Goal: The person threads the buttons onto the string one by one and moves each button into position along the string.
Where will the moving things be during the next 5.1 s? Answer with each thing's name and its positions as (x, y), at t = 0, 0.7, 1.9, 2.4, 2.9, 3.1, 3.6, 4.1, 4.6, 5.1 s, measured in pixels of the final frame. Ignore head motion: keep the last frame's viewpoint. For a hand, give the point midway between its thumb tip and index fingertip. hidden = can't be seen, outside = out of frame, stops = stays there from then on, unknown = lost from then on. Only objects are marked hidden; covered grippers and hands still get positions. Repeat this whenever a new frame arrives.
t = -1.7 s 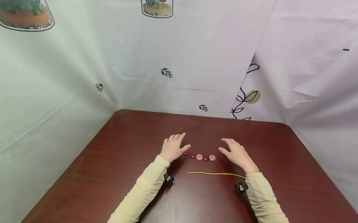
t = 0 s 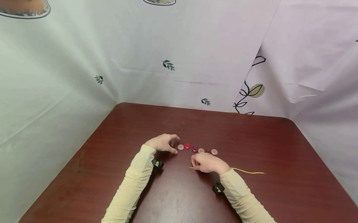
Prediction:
yellow string: (232, 168) (239, 170) (221, 165) (221, 165) (221, 165) (221, 165) (221, 165) (221, 163) (219, 163) (218, 163)
pale pink button: (181, 147) (181, 147) (181, 149) (180, 145) (183, 142) (185, 141) (189, 141) (193, 141) stops
left hand: (176, 148) (180, 148) (179, 150) (179, 148) (180, 145) (183, 144) (188, 143) (191, 144) stops
right hand: (193, 170) (194, 165) (194, 152) (195, 151) (197, 151) (198, 151) (198, 149) (197, 145) stops

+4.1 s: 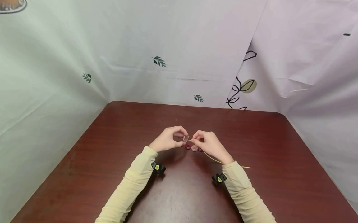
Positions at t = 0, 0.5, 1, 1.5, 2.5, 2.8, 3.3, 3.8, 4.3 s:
pale pink button: (186, 139) (186, 140) (186, 139) (187, 139) (190, 138) (192, 138) (198, 141) (202, 145) (207, 149)
left hand: (184, 141) (184, 142) (185, 142) (185, 141) (187, 142) (187, 141) (184, 143) (182, 144) (177, 146)
right hand: (190, 143) (189, 143) (188, 143) (187, 143) (187, 142) (190, 141) (197, 144) (201, 147) (208, 152)

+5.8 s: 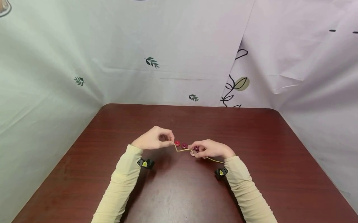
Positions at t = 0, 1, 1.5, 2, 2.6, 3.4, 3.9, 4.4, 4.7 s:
yellow string: (208, 158) (195, 151) (198, 148) (199, 149) (199, 155) (198, 159) stops
pale pink button: (193, 153) (198, 155) (208, 155) (213, 157) stops
left hand: (170, 146) (166, 139) (158, 136) (160, 138) (168, 141) (177, 143) (178, 142) (176, 144) (177, 147)
right hand: (190, 155) (196, 159) (205, 159) (210, 161) (198, 145) (180, 145) (184, 143) stops

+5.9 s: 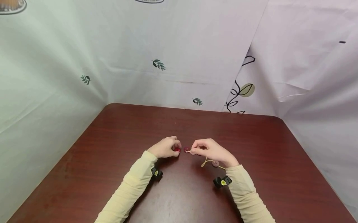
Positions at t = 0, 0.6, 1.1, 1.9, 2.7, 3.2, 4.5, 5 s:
yellow string: (204, 164) (204, 165) (204, 165) (202, 163) (202, 163) (202, 163) (202, 162) (208, 156)
bright red button: (177, 149) (180, 147) (184, 143) (186, 142) (188, 144) hidden (194, 147) (197, 153)
left hand: (177, 153) (179, 150) (184, 146) (186, 146) (186, 148) (187, 146) (183, 142) (183, 140)
right hand: (190, 155) (191, 155) (192, 152) (188, 147) (187, 147) (187, 145) (193, 147) (196, 153)

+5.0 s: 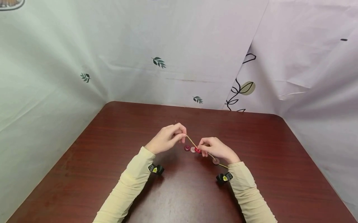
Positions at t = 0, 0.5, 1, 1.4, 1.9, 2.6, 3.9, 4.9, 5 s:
yellow string: (209, 154) (202, 151) (205, 151) (205, 153) (202, 156) (201, 159) stops
bright red button: (198, 151) (205, 156) (213, 159) stops
left hand: (184, 138) (179, 134) (176, 132) (176, 133) (180, 135) (185, 140) (185, 155) stops
right hand: (197, 151) (206, 156) (213, 159) (215, 160) (196, 142) (188, 140) (192, 144) stops

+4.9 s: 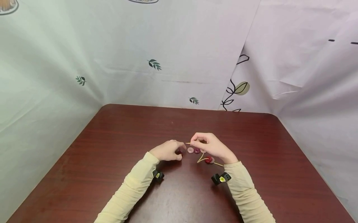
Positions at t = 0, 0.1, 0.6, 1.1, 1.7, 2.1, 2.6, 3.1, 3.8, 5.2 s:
dark red button: hidden hidden hidden (184, 144) (186, 142) (187, 142) (188, 142) (188, 141) (189, 141) (192, 144)
left hand: (181, 155) (181, 155) (183, 153) (183, 148) (184, 145) stops

